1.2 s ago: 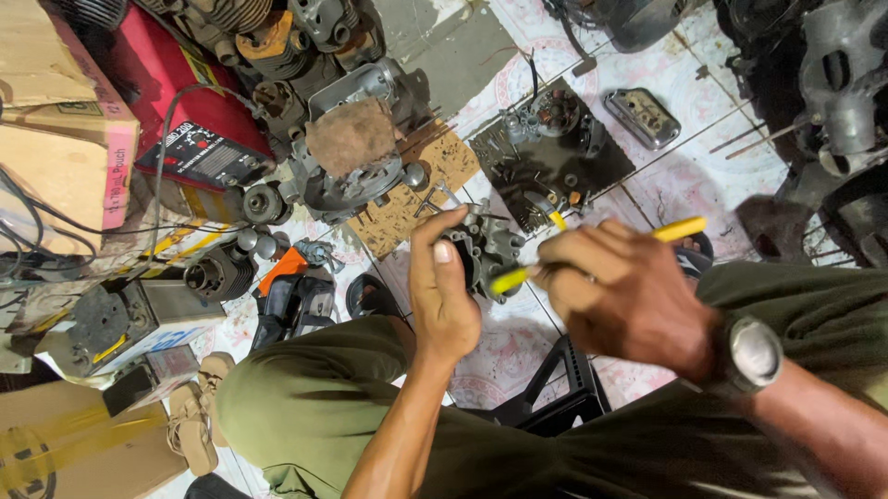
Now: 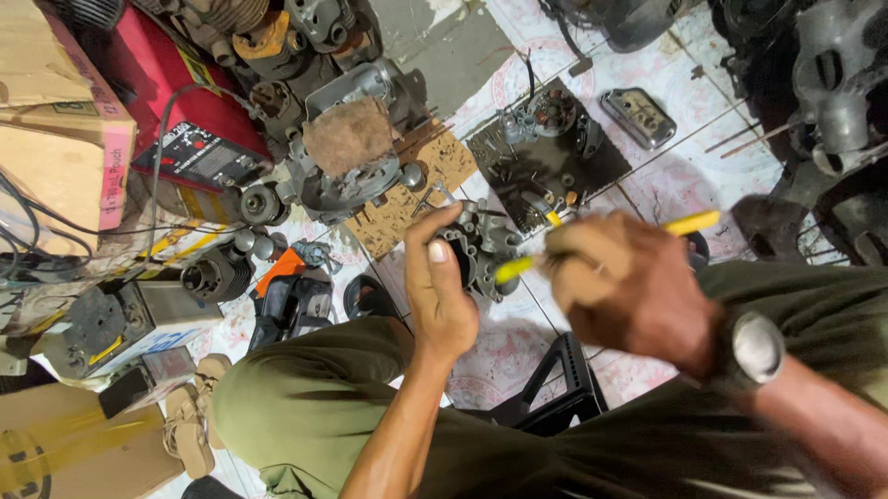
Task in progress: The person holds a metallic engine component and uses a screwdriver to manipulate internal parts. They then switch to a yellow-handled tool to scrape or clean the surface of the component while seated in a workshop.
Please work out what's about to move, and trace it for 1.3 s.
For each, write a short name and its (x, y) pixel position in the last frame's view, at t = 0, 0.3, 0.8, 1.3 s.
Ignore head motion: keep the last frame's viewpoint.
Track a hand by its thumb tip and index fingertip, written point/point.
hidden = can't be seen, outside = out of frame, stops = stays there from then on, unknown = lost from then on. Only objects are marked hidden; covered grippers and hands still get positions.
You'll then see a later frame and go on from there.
right hand: (570, 259)/(567, 285) (559, 278)/(556, 295) (548, 268)/(553, 285) (552, 262)/(551, 279)

